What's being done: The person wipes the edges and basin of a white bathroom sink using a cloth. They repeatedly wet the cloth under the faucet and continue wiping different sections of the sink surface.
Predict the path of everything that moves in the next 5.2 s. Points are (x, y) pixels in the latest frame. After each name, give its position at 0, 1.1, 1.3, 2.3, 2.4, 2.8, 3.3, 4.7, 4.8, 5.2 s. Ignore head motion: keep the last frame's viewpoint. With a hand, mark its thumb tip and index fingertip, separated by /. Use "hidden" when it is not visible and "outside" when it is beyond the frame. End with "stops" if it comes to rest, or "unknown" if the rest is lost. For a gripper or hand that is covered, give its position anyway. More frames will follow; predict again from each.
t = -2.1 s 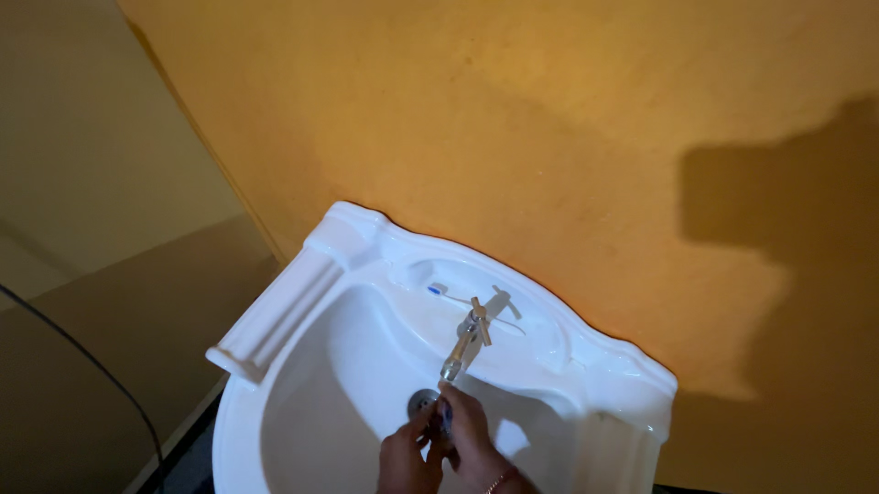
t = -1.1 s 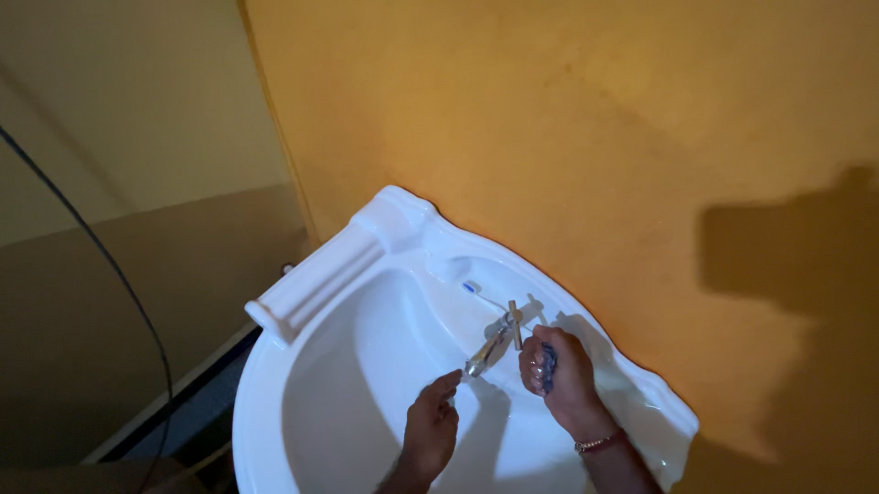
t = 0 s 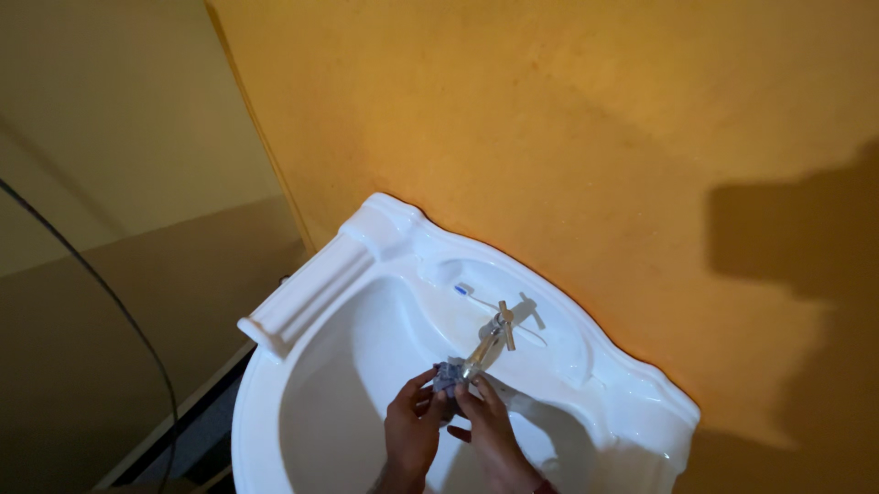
blue plaid cloth: (448, 377) (409, 321) (404, 299) (397, 257) (408, 275) (421, 288) (410, 251) (289, 411) (321, 427) (373, 447)
metal cross-shaped faucet handle: (507, 324) (497, 331) (494, 330) (495, 313) stops
left hand: (441, 394)/(437, 373) (419, 328)/(404, 312) (413, 306)/(402, 289) (407, 259)/(396, 251) (417, 278)/(409, 265) (429, 296)/(421, 276) (407, 262)/(408, 241) (298, 420)/(288, 408) (317, 425)/(313, 418) (336, 425)/(354, 429)
right hand: (461, 388)/(459, 377) (510, 341)/(485, 315) (507, 334)/(485, 320) (490, 330)/(488, 320) (491, 329)/(489, 319) (490, 330)/(487, 315) (491, 323)/(488, 315) (449, 377)/(442, 359) (407, 430)/(407, 397) (430, 429)/(429, 431)

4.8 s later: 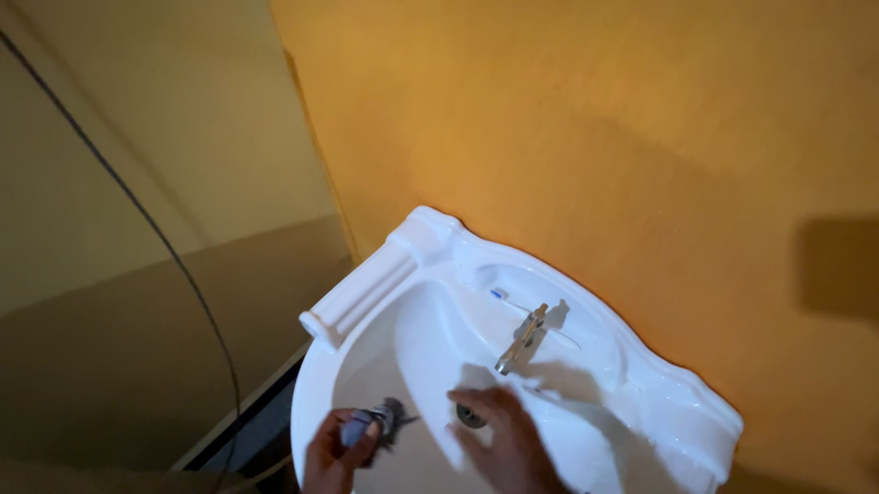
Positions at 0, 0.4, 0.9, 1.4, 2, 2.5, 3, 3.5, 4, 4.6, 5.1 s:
blue plaid cloth: (374, 424) (422, 444) (461, 418) (498, 431) (528, 435) (527, 421) (505, 436) (522, 420) (534, 448) (525, 448) (349, 400)
left hand: (371, 422)/(366, 416) (388, 422)/(405, 427) (388, 415)/(420, 409) (398, 402)/(416, 404) (420, 429)/(425, 416) (398, 403)/(402, 376) (382, 385)/(382, 380) (488, 428)/(494, 434) outside/(522, 483) (303, 396)/(293, 403) (313, 409)/(291, 404)
right hand: (456, 426)/(456, 395) (476, 429)/(474, 432) (589, 397)/(571, 389) (634, 391)/(615, 379) (644, 384)/(618, 384) (653, 377)/(630, 371) (604, 415)/(604, 388) (565, 437)/(566, 418) (555, 440)/(540, 428) (551, 414)/(524, 395) (337, 399)/(358, 372)

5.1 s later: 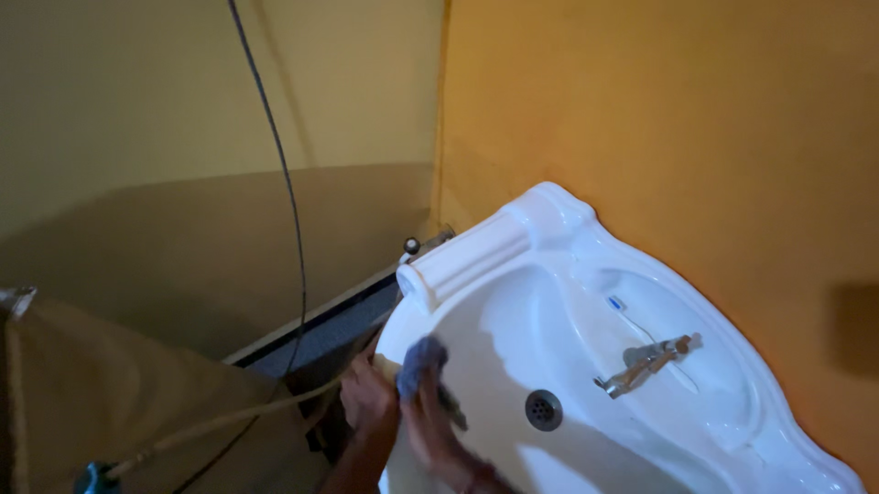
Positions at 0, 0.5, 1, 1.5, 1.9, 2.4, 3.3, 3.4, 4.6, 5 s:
blue plaid cloth: (423, 366) (517, 283) (488, 298) (460, 320) (521, 285) (538, 262) (546, 286) (546, 284) (463, 308) (445, 318)
left hand: (382, 362)/(359, 349) (389, 345)/(379, 348) (419, 313)/(408, 299) (409, 310)/(406, 324) stops
right hand: (413, 362)/(435, 339) (491, 286)/(518, 282) (457, 312)/(480, 290) (434, 339)/(455, 312) (488, 283)/(521, 280) (499, 275)/(522, 263) (557, 288)/(565, 277) (557, 288)/(565, 278) (471, 317)/(465, 310) (457, 346)/(446, 328)

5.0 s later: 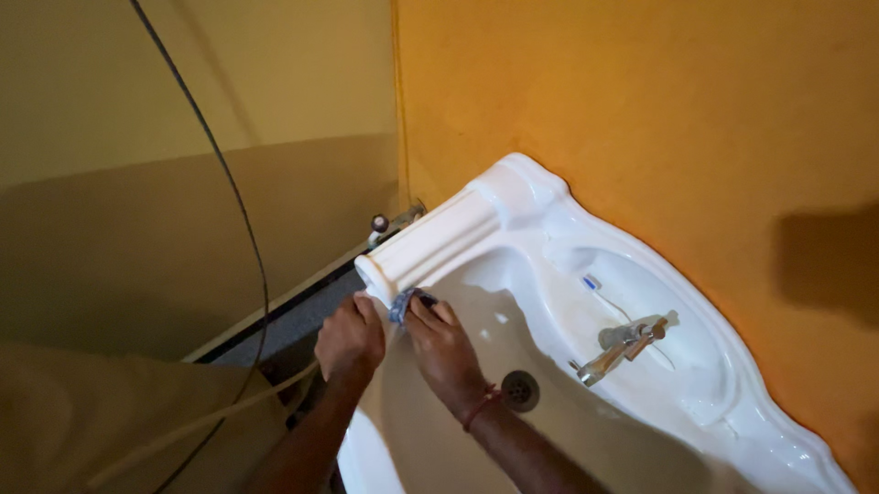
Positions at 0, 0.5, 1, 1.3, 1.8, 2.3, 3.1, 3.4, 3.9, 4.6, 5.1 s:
blue plaid cloth: (405, 303) (410, 299) (435, 281) (466, 277) (436, 273) (403, 305) (387, 334) (392, 325) (450, 384) (463, 425) (467, 434)
left hand: (363, 294)/(364, 308) (365, 296)/(364, 308) (362, 294)/(362, 307) (361, 291)/(362, 307) (359, 292)/(361, 307) (355, 290)/(357, 305) (352, 306)/(356, 312) (347, 306)/(350, 308) (339, 340)/(348, 326) (387, 449)/(375, 428) outside/(431, 446)
right hand: (419, 331)/(407, 313) (422, 325)/(411, 305) (443, 302)/(435, 284) (480, 260)/(473, 265) (438, 290)/(428, 285) (408, 335)/(406, 315) (391, 363)/(391, 331) (393, 358)/(393, 328) (453, 409)/(465, 364) (493, 453)/(487, 381) (519, 392)/(481, 368)

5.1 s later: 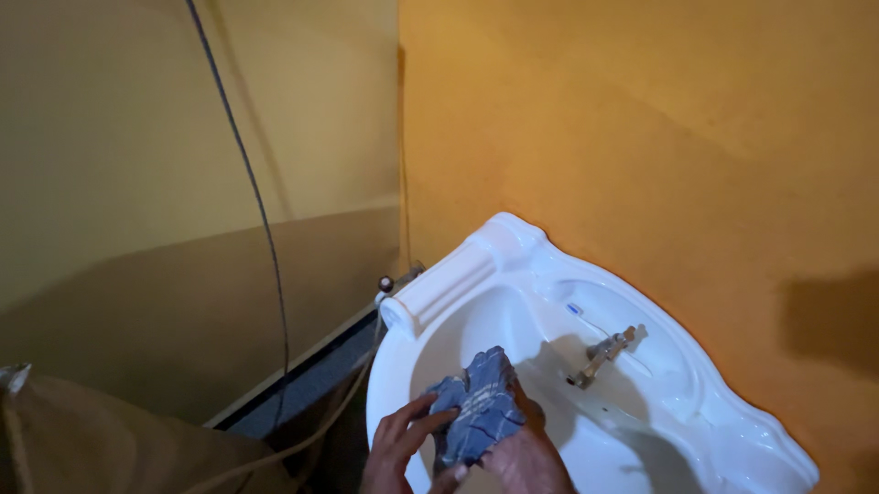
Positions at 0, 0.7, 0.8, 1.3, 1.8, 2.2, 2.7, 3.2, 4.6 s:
blue plaid cloth: (475, 409) (444, 416) (436, 434) (415, 385) (442, 345) (418, 346) (421, 336) (438, 324) (428, 329)
left hand: (468, 462)/(450, 415) (366, 411)/(382, 406) (355, 407)/(371, 404) (391, 377)/(374, 352) (436, 323)/(393, 319) (409, 339)/(391, 337) (430, 339)/(387, 341) (438, 321)/(397, 323) (425, 330)/(382, 305)
right hand: (513, 375)/(482, 367) (498, 450)/(519, 390) (496, 455)/(506, 403) (477, 406)/(492, 365) (478, 436)/(480, 406) (484, 439)/(485, 414) (460, 432)/(463, 409) (455, 427)/(457, 405) (462, 438)/(465, 416)

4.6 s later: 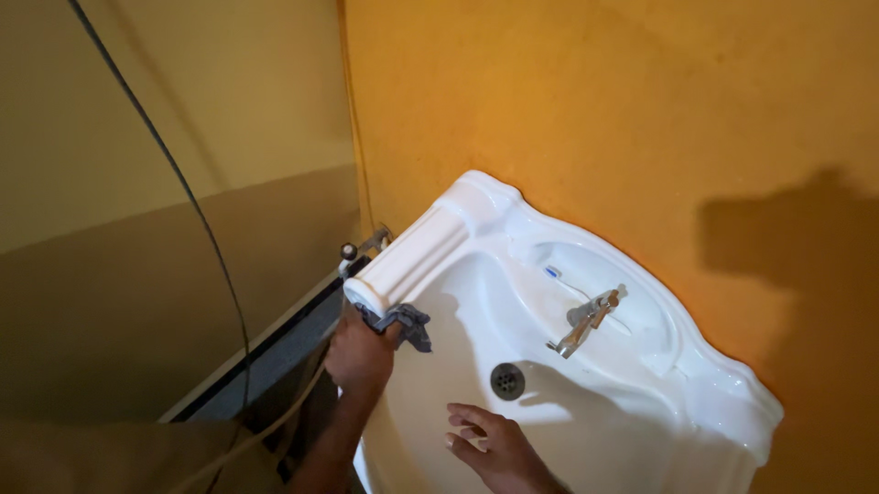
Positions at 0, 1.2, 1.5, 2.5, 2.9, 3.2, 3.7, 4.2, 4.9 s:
blue plaid cloth: (404, 322) (382, 363) (372, 357) (401, 317) (400, 312) (403, 316) (403, 304) (413, 310) (439, 361)
left hand: (402, 324)/(349, 299) (391, 369)/(342, 340) (380, 358)/(349, 351) (379, 339)/(344, 333) (381, 329)/(360, 306) (377, 334)/(367, 315) (396, 350)/(394, 327) (389, 357)/(395, 346) (430, 382)/(427, 374)
right hand: (449, 441)/(451, 412) (405, 392)/(398, 361) (414, 379)/(407, 356) (406, 335)/(418, 314) (413, 335)/(413, 319) (398, 344)/(401, 331) (427, 296)/(436, 283) (443, 277)/(458, 259) (473, 370)/(471, 359)

